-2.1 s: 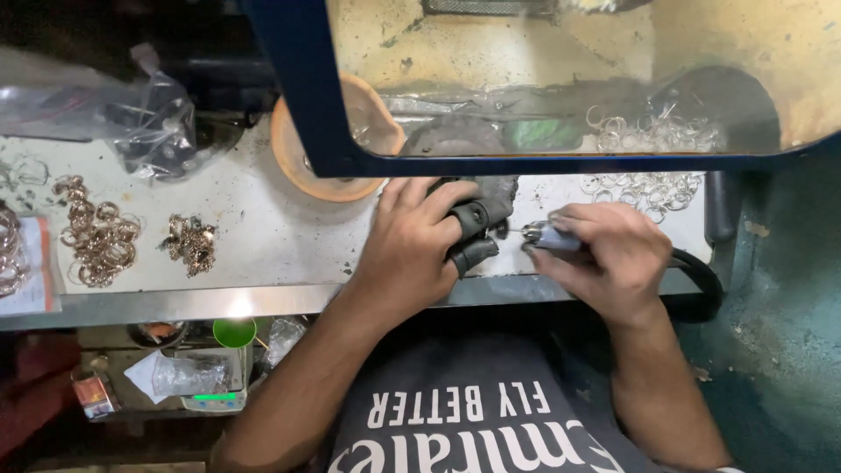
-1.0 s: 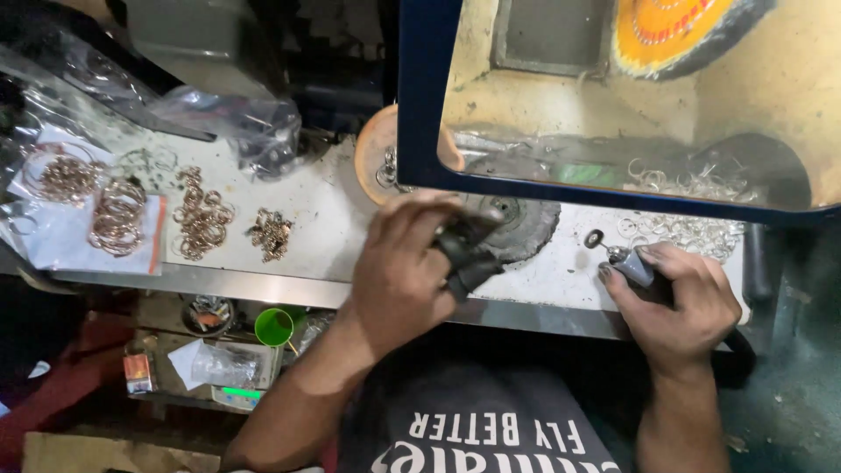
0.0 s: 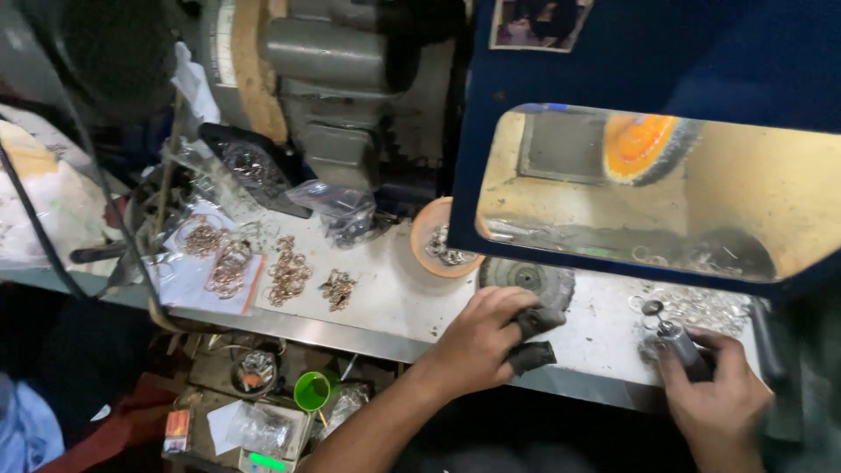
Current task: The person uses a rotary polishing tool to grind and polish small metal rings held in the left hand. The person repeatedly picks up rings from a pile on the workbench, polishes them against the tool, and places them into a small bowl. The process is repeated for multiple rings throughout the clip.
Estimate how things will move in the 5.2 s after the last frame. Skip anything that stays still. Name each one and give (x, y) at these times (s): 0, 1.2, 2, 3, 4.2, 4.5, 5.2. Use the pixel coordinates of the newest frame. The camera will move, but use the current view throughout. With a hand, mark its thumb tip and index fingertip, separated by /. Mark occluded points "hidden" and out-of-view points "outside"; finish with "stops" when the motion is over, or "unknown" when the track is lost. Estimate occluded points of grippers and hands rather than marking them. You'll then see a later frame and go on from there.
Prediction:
gray rotary polishing handpiece: (683, 348) (684, 280) (678, 292) (695, 301) (583, 297) (599, 301) (612, 313)
left hand: (546, 356)/(541, 321) (541, 349)/(552, 325) (541, 349)/(546, 323) (537, 353)/(532, 335) (526, 336)/(520, 314) (521, 331)/(524, 317) (517, 335)/(526, 318)
right hand: (664, 344)/(696, 331) (677, 286)/(681, 254) (659, 290)/(676, 262) (684, 300)/(690, 270) (550, 313)/(581, 291) (569, 317)/(602, 296) (593, 315)/(616, 297)

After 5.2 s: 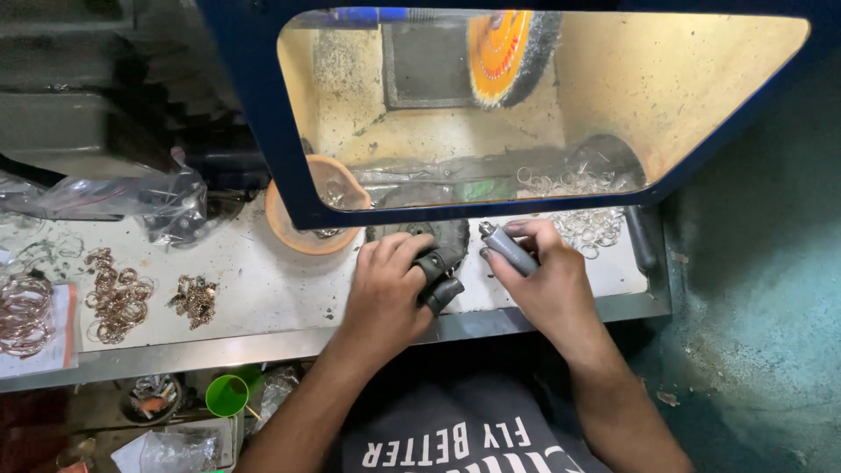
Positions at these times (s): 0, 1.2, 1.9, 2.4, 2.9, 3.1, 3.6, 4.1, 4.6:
gray rotary polishing handpiece: (510, 250) (536, 250) (517, 269) (493, 269) stops
left hand: (421, 298)/(426, 278) (455, 289)/(440, 264) (448, 285)/(432, 272) (445, 286)/(431, 275) (448, 285)/(434, 276) stops
right hand: (492, 257)/(511, 232) (533, 262)/(542, 234) (500, 276)/(513, 254) (475, 278)/(485, 255) stops

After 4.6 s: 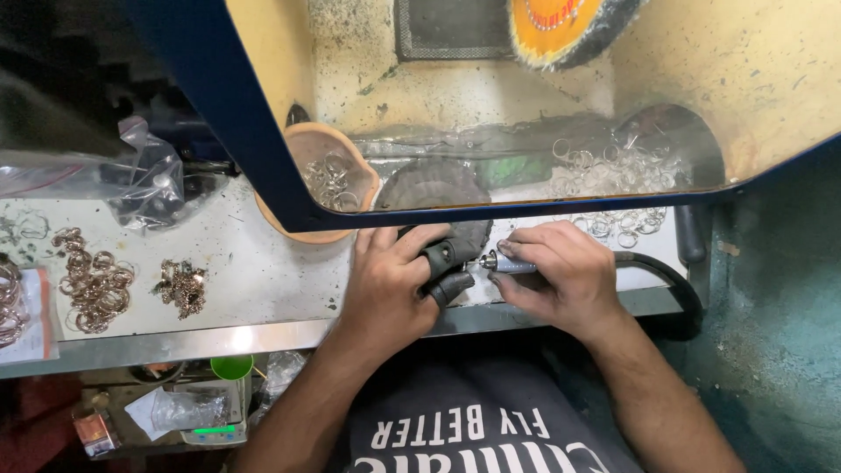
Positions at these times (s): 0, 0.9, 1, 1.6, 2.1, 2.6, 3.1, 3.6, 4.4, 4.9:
gray rotary polishing handpiece: (515, 263) (516, 263) (515, 262) (513, 263) (514, 261) (515, 262) (514, 261) (515, 260) (583, 271) (580, 274)
right hand: (493, 271)/(503, 249) (495, 269)/(505, 251) (493, 269)/(504, 251) (489, 271)/(504, 249) (491, 270)/(505, 250) (492, 269)/(505, 249) (491, 269)/(505, 247) (491, 266)/(505, 247) (553, 269)/(582, 258) (551, 278)/(582, 259)

